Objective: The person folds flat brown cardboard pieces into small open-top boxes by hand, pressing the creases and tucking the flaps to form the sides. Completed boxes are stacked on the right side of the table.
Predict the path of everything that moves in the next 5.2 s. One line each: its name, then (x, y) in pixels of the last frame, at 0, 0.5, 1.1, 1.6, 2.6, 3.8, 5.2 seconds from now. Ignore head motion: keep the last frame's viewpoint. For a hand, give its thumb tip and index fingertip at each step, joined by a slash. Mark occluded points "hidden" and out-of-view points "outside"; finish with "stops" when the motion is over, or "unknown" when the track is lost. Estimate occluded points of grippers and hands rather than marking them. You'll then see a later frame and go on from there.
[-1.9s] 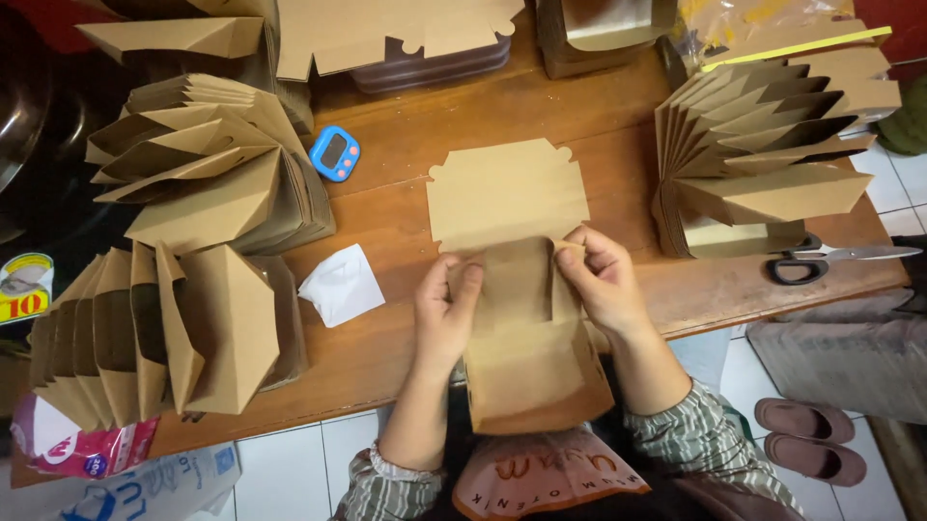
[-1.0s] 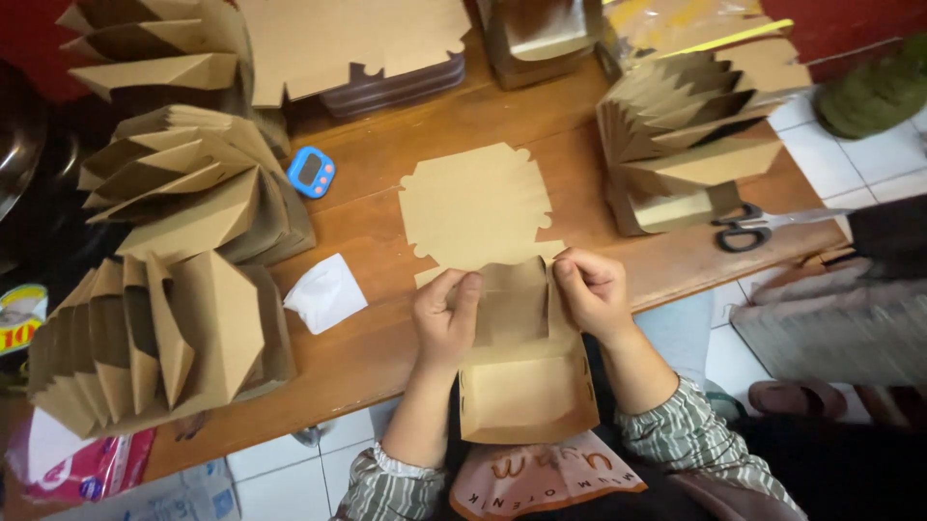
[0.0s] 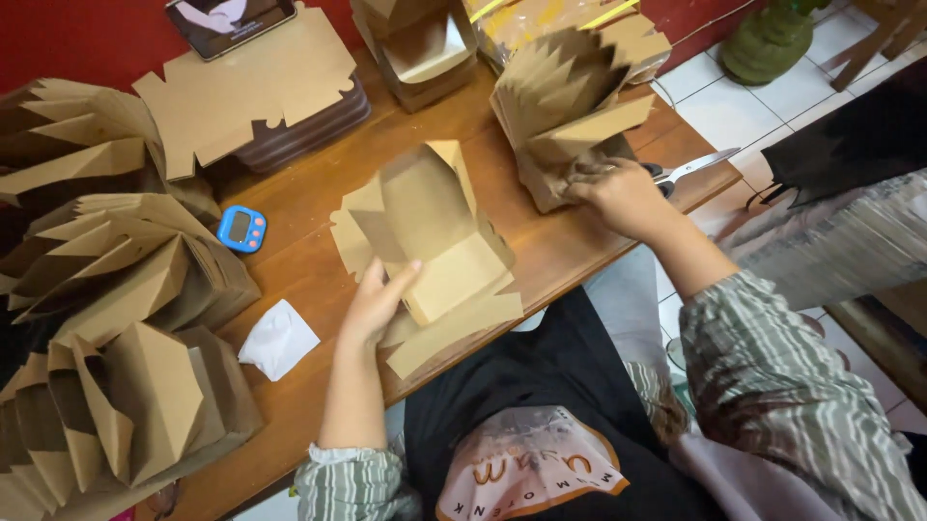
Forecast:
folded brown cardboard box: (433, 236) (528, 212) (536, 220) hidden hidden hidden hidden
stack of nested brown cardboard boxes: (566, 116) (574, 112) (581, 129) (565, 141) (572, 130) stops
flat die-cut brown cardboard piece: (427, 330) (427, 330) (427, 330) (427, 330) (425, 269) (381, 217) (397, 270)
left hand: (421, 261)/(407, 246) (526, 182)/(520, 156) (532, 209)/(531, 165) (529, 208)/(520, 153) (428, 264)/(423, 228) (329, 333)/(281, 312) (335, 329)/(314, 311)
right hand: (572, 194)/(574, 197) (584, 200)/(575, 200) (582, 220)/(571, 209) (580, 231)/(568, 226) (471, 322)/(451, 292) (477, 231)/(469, 224) (478, 189)/(453, 174)

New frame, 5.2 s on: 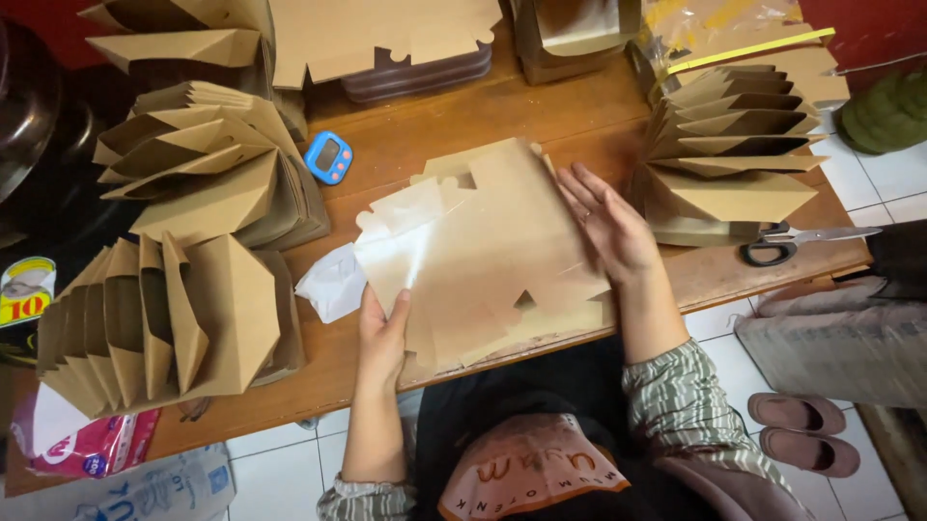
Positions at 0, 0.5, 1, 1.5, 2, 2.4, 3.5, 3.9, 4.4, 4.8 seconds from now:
flat die-cut brown cardboard piece: (485, 249) (459, 258) (453, 262) (485, 252) (504, 231) (505, 232) (503, 238) (511, 239) (508, 238) (502, 236)
left hand: (405, 290)/(387, 264) (422, 286)/(411, 260) (423, 290)/(415, 265) (408, 279)/(401, 251) (467, 228)/(466, 193) (449, 227)/(444, 199) (420, 277)/(389, 226) (483, 254)/(460, 214) (423, 313)/(450, 291) (440, 310)/(440, 305)
right hand: (606, 192)/(577, 165) (492, 239)/(484, 204) (472, 284)/(491, 187) (501, 271)/(474, 242) (501, 279)/(493, 273) (507, 282)/(475, 241) (455, 289)/(436, 258) (472, 293)/(449, 263) (459, 288)/(443, 256) (459, 290)/(443, 259)

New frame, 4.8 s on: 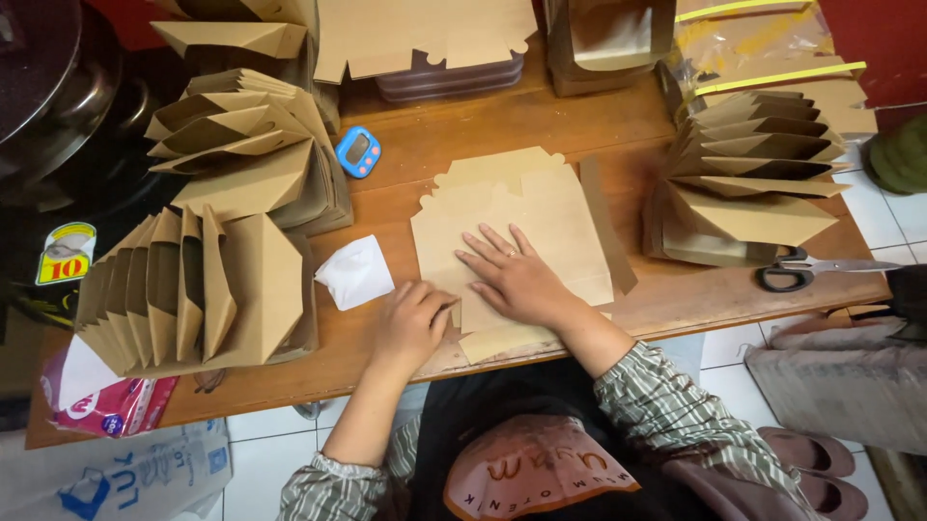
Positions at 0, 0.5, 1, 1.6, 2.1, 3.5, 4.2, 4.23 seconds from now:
flat die-cut brown cardboard piece: (519, 242) (517, 242) (519, 240) (512, 238) (507, 236) (485, 239) (457, 233) (457, 233)
left hand: (451, 308)/(452, 302) (451, 304)/(442, 291) (442, 285)/(436, 272) (463, 292)/(467, 282) (471, 288)/(464, 260) (446, 285)/(446, 271) (500, 285)/(506, 269) (501, 284)/(506, 266)
right hand: (472, 289)/(459, 257) (472, 289)/(459, 259) (475, 344)/(458, 286) (492, 281)/(492, 280) (495, 280)/(497, 246) (511, 333)/(498, 252) (531, 276)/(526, 272) (530, 276)/(525, 273)

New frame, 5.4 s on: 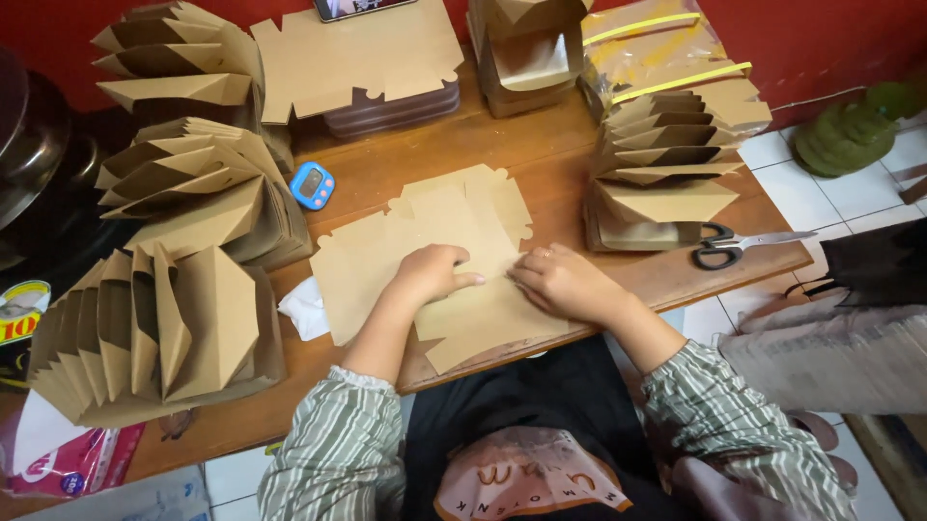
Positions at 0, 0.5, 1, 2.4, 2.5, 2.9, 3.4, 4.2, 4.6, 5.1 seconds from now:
flat die-cut brown cardboard piece: (420, 253) (419, 252) (418, 267) (442, 277) (443, 277) (442, 280) (442, 282) (453, 281) (454, 278) (458, 289)
left hand: (480, 282)/(468, 268) (478, 291)/(468, 280) (479, 297)/(471, 285) (450, 286)/(455, 234) (451, 286)/(454, 233) (452, 284)/(434, 206) (455, 277)/(418, 196) (457, 239)/(457, 237) (461, 270)/(464, 250) (418, 237)/(407, 226)
right hand: (522, 287)/(514, 278) (524, 274)/(514, 270) (494, 262)/(490, 219) (501, 239)/(500, 235) (500, 241)/(500, 234) (505, 238)/(498, 229) (497, 231)/(500, 229) (485, 230)/(486, 227) (488, 244)/(488, 242) (504, 222)/(501, 223)

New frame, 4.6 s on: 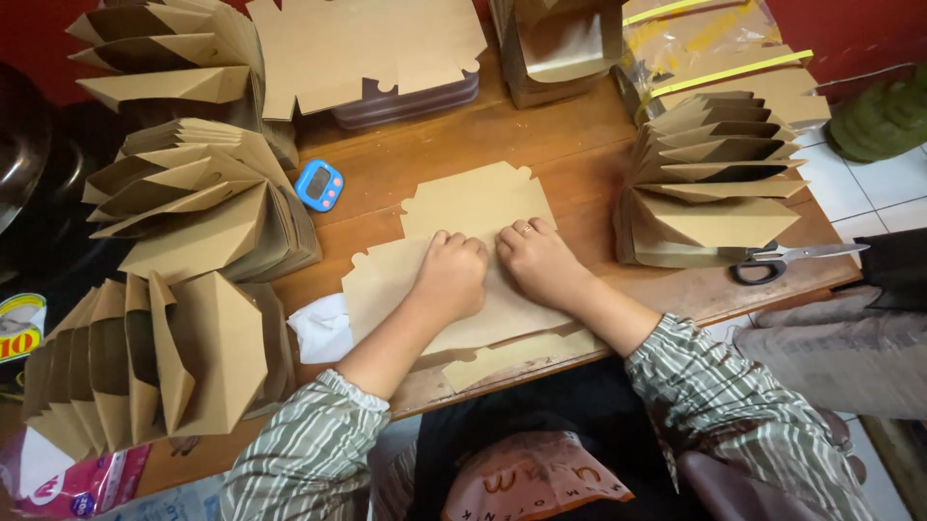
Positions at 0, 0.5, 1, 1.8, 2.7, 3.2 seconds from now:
flat die-cut brown cardboard piece: (471, 289) (477, 305) (487, 289) (491, 288) (499, 291) (498, 292)
left hand: (478, 280)/(481, 258) (434, 250)/(422, 235) (450, 255)/(451, 229) (436, 256)/(433, 235) (438, 279)/(440, 274) (434, 308)/(445, 277)
right hand: (508, 254)/(508, 251) (527, 234)/(524, 234) (485, 256)/(483, 243) (488, 270)/(490, 251) (466, 268)/(464, 262) (475, 285)/(461, 268)

